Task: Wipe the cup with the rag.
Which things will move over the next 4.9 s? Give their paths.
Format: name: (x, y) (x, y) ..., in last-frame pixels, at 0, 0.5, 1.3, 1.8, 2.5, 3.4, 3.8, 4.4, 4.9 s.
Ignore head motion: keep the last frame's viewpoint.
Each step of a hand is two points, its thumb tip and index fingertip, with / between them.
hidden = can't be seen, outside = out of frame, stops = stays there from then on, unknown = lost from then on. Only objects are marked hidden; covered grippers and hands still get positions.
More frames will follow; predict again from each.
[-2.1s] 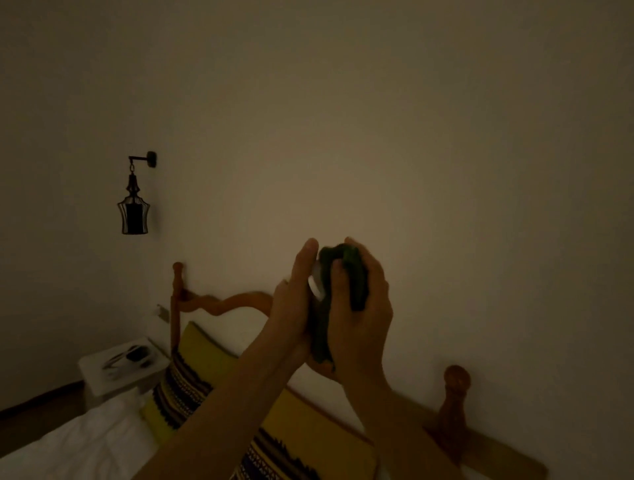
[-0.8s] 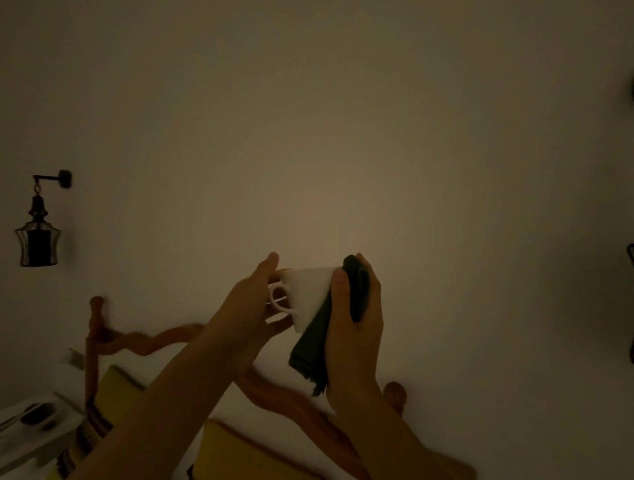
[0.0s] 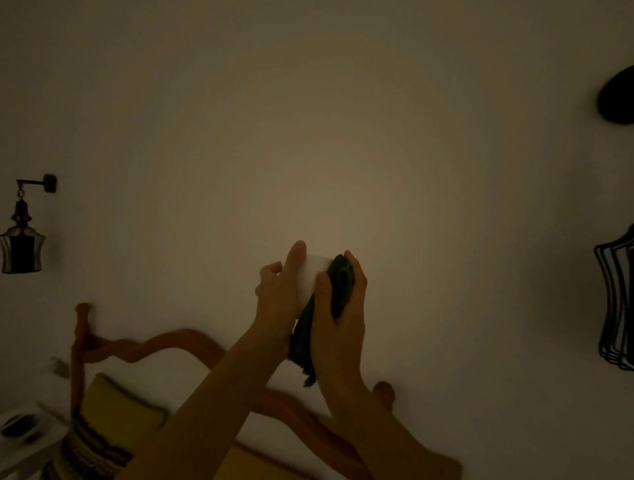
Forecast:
white ceramic cup: (311, 277) (330, 290) (322, 300) (277, 302) (269, 296) (270, 323) (246, 310) (263, 325) (275, 314)
dark green rag: (317, 315) (343, 327) (350, 312) (336, 345) (346, 340) (311, 336) (270, 351) (278, 373) (290, 344)
left hand: (303, 244)/(296, 266) (316, 249)/(342, 261) (293, 250)/(316, 263) (251, 271)/(287, 276) (252, 278)/(280, 279) (238, 290)/(246, 308) (210, 294)/(228, 300) (223, 274)/(262, 297) (250, 266)/(272, 285)
right hand: (323, 275)/(345, 251) (358, 267)/(334, 268) (367, 256)/(356, 269) (326, 291)/(318, 290) (315, 302)/(312, 270) (302, 271)/(290, 289) (300, 290)/(285, 289) (285, 297)/(297, 272) (319, 295)/(309, 268)

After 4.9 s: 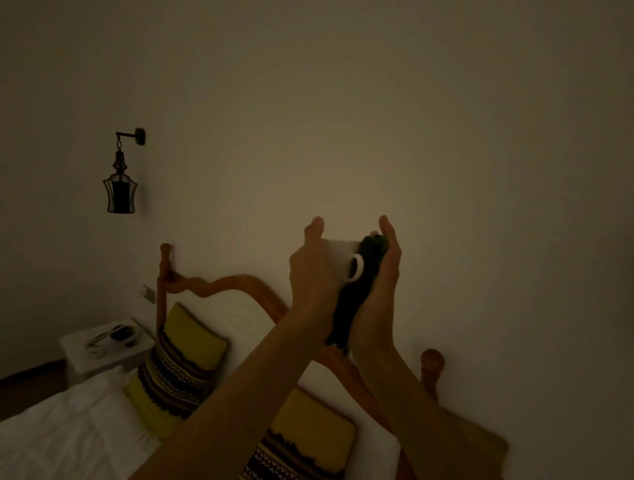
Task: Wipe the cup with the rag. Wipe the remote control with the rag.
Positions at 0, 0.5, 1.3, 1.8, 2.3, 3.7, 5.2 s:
white ceramic cup: (342, 262) (344, 277) (354, 275) (344, 288) (352, 278) (271, 337) outside
dark green rag: (355, 292) (360, 308) (358, 309) (357, 315) (353, 333) (291, 408) outside
left hand: (323, 211)/(338, 236) (312, 229)/(346, 253) (310, 227)/(345, 239) (290, 231)/(321, 250) (382, 283)/(357, 245) (268, 311)/(269, 311) outside
right hand: (389, 247)/(380, 221) (402, 250)/(375, 235) (407, 258)/(390, 242) (397, 263)/(381, 250) (393, 255)/(371, 239) (282, 358)/(277, 369) outside

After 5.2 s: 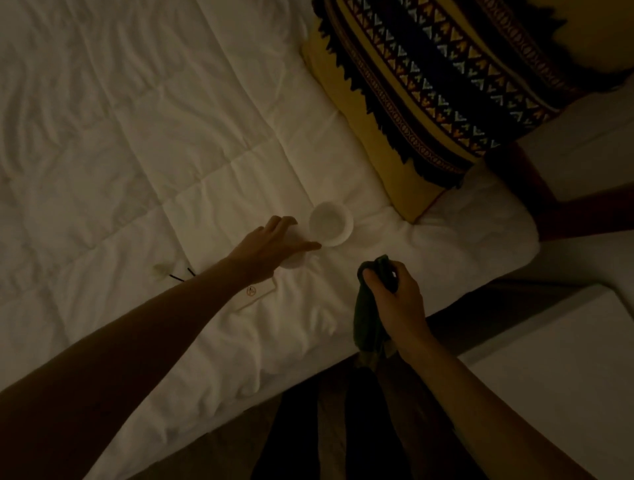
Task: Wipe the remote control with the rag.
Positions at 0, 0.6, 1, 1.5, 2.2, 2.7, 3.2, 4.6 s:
dark green rag: (369, 309) (347, 295) (337, 310) (351, 288) hidden hidden hidden hidden
small white no-smoking sign: (255, 292) (255, 292) (250, 288) (174, 281) hidden hidden hidden hidden
left hand: (273, 263)/(317, 239) (260, 301)/(239, 245) (248, 312)/(238, 282) (254, 339)/(236, 240) unknown
right hand: (366, 269)/(375, 261) (339, 257)/(350, 248) (329, 273)/(342, 262) (280, 281)/(349, 185) unknown

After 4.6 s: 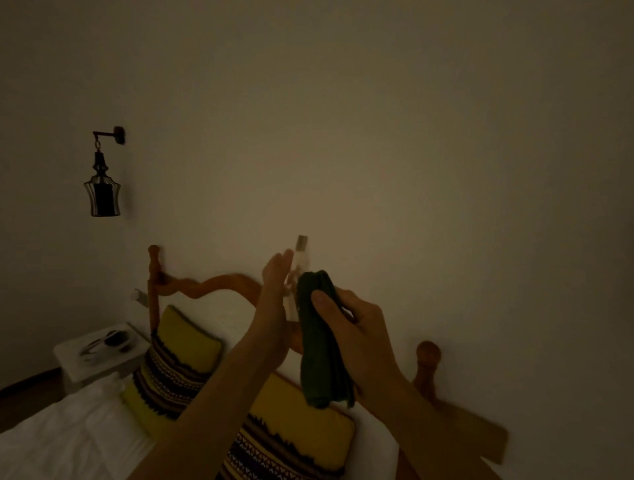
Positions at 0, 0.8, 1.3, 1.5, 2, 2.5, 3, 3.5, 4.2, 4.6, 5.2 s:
dark green rag: (319, 338) (323, 289) (335, 329) (344, 289) (347, 287) (299, 265) (309, 303) (292, 318) (315, 324) (267, 363) (287, 387)
small white no-smoking sign: (297, 274) (303, 282) (307, 286) (312, 283) (308, 286) (284, 290) (279, 292) (271, 313) (282, 339) (308, 331) (254, 416)
left hand: (290, 251)/(312, 266) (309, 266)/(337, 267) (300, 268)/(313, 273) (306, 263)/(320, 268) (318, 291)/(316, 268) (304, 286)/(307, 275) (288, 284)/(283, 275) (280, 296)/(294, 290) (284, 323)/(278, 304) (270, 345)/(288, 347) (247, 418)/(259, 413)
right hand: (317, 296)/(310, 289) (313, 246)/(322, 226) (333, 287)/(340, 267) (342, 253)/(346, 240) (341, 254)/(345, 225) (309, 279)/(299, 248) (320, 294)/(314, 262) (302, 303)/(308, 273) (308, 294)/(308, 270) (269, 364)/(269, 340) (289, 370)/(289, 351)

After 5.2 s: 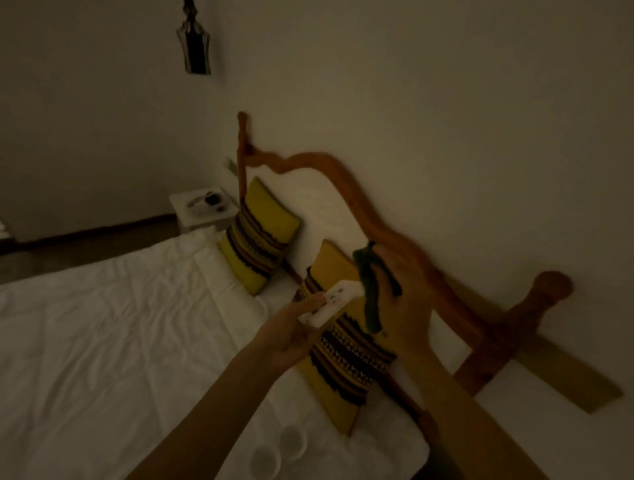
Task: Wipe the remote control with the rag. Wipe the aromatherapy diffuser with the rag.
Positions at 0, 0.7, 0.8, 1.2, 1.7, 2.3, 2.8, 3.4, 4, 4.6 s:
dark green rag: (371, 285) (298, 409) (291, 423) (277, 455) (264, 473) (263, 478) (282, 377) (385, 256) (456, 125) (461, 130)
small white no-smoking sign: (332, 303) (240, 473) outside outside outside stops
reed diffuser with white flower: hidden outside outside outside outside outside (248, 363) (377, 217) (458, 58) (461, 40)
left hand: (326, 303)/(337, 301) (240, 467)/(250, 466) outside outside outside outside (258, 375)/(257, 358) (371, 230)/(376, 209) (461, 68)/(472, 50) (462, 53)/(477, 34)
right hand: (376, 269)/(380, 249) (297, 389)/(297, 375) (290, 404)/(290, 390) (275, 434)/(274, 422) (262, 454)/(260, 440) (262, 461)/(260, 443) (281, 354)/(283, 341) (390, 213)/(384, 206) (499, 60)/(484, 64) (496, 67)/(479, 81)

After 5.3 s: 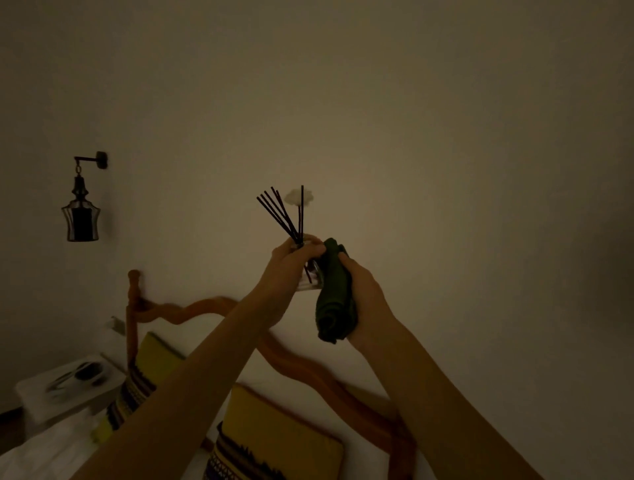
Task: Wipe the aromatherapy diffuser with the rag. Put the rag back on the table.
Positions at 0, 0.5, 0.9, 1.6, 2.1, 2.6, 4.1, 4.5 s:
dark green rag: (335, 292) (320, 340) (323, 320) (291, 351) outside outside hidden hidden
reed diffuser with white flower: (303, 249) (316, 260) (306, 297) (278, 327) (187, 470) outside hidden hidden
left hand: (321, 247)/(323, 246) (326, 250)/(328, 255) (317, 297)/(312, 298) (282, 333)/(283, 320) (202, 468)/(185, 469) outside unknown
right hand: (340, 257)/(325, 258) (331, 296)/(317, 312) (328, 280)/(319, 280) (303, 327)/(300, 320) (214, 463)/(225, 452) outside unknown

